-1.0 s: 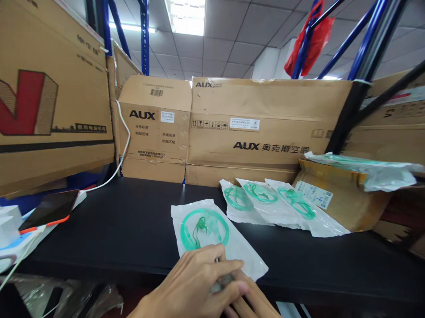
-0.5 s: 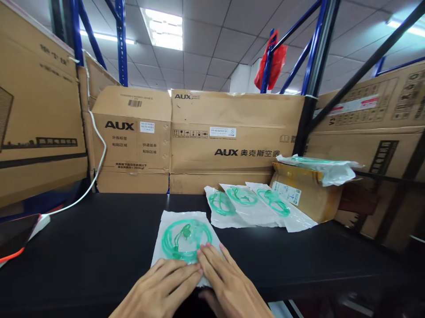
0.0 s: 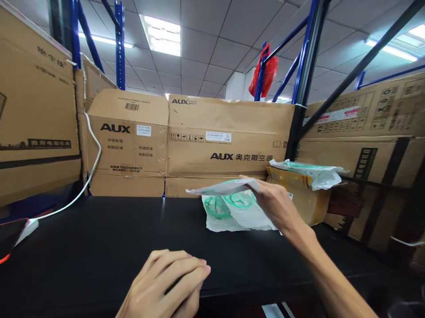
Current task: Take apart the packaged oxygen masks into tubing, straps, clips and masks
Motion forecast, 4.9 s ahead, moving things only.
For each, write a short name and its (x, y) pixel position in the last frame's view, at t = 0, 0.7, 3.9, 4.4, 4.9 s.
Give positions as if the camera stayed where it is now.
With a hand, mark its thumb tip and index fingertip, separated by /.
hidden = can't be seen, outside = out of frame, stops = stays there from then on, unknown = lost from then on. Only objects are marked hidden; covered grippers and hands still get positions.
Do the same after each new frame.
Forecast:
white packet with green oxygen mask: (226, 186) (253, 202) stops
white oxygen mask packet: (218, 212) (218, 212) (218, 212) (217, 211) (185, 233)
left hand: (190, 272)/(208, 273) (206, 286)/(217, 278) (268, 262)/(261, 284) (210, 209)/(206, 208) (167, 229)/(156, 246)
right hand: (256, 190)/(236, 178) (254, 212)/(247, 203) (254, 234)/(250, 237) (251, 213)/(236, 205) (250, 221)/(237, 207)

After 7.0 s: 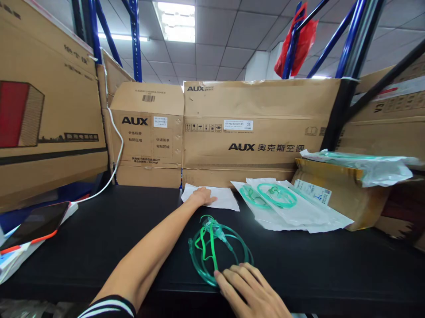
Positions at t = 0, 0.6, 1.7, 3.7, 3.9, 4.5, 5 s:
coiled green tubing: (220, 256) (200, 253) (207, 267) (157, 179) (165, 187) (160, 194) (160, 194)
green elastic strap: (207, 240) (190, 236) (207, 240) (261, 264) (236, 223) (194, 247) (208, 247)
clear green oxygen mask: (213, 230) (205, 224) (224, 252) (269, 255) (253, 246) (207, 247) (222, 245)
left hand: (212, 199)/(210, 194) (205, 192)/(203, 186) (213, 305)/(218, 258) (154, 161)/(153, 171) (163, 186)/(161, 185) unknown
right hand: (231, 294)/(214, 274) (221, 280)/(207, 275) (235, 260)/(220, 239) (268, 264)/(249, 240) (253, 259)/(235, 235) (210, 254)/(201, 240) (231, 249)/(222, 238)

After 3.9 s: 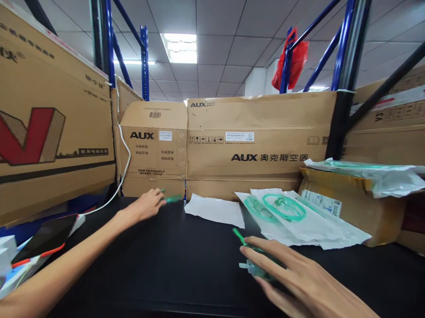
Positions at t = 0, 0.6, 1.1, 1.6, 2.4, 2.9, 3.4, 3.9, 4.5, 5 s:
green elastic strap: (240, 238) (198, 263) (213, 263) (212, 259) (209, 262) (181, 257) (149, 243) (128, 241) stops
clear green oxygen mask: (259, 263) (212, 264) (227, 262) (230, 260) (243, 265) (234, 271) (259, 256) (234, 265) (223, 265) (225, 271)
right hand: (261, 277)/(240, 250) (215, 272)/(205, 256) (237, 266)/(227, 253) (233, 268)/(229, 249) (240, 274)/(231, 255) (234, 280)/(228, 256) (255, 262)/(253, 240) (232, 278)/(227, 250) (228, 273)/(222, 243) (222, 277)/(214, 254)

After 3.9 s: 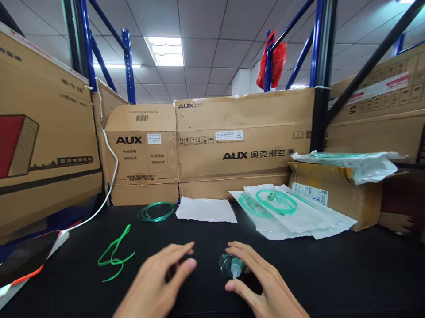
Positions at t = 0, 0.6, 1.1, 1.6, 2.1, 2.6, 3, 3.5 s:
clear green oxygen mask: (231, 266) (220, 267) (223, 273) (222, 275) (225, 277) (225, 276) (225, 276) (228, 266)
small metal nose clip: hidden hidden (213, 268) (215, 277) (218, 273) (219, 269) (220, 272) hidden
left hand: (188, 260)/(193, 243) (221, 283)/(215, 263) (214, 267)/(222, 278) (214, 274)/(223, 274) (217, 268)/(216, 275) (221, 276)/(224, 287) (221, 277)/(224, 284) (216, 281)/(220, 290)
right hand: (230, 280)/(224, 251) (226, 275)/(218, 244) (219, 280)/(210, 256) (223, 278)/(214, 253) (223, 271)/(214, 260) (222, 269)/(210, 260) (221, 270)/(209, 262) (224, 267)/(216, 253)

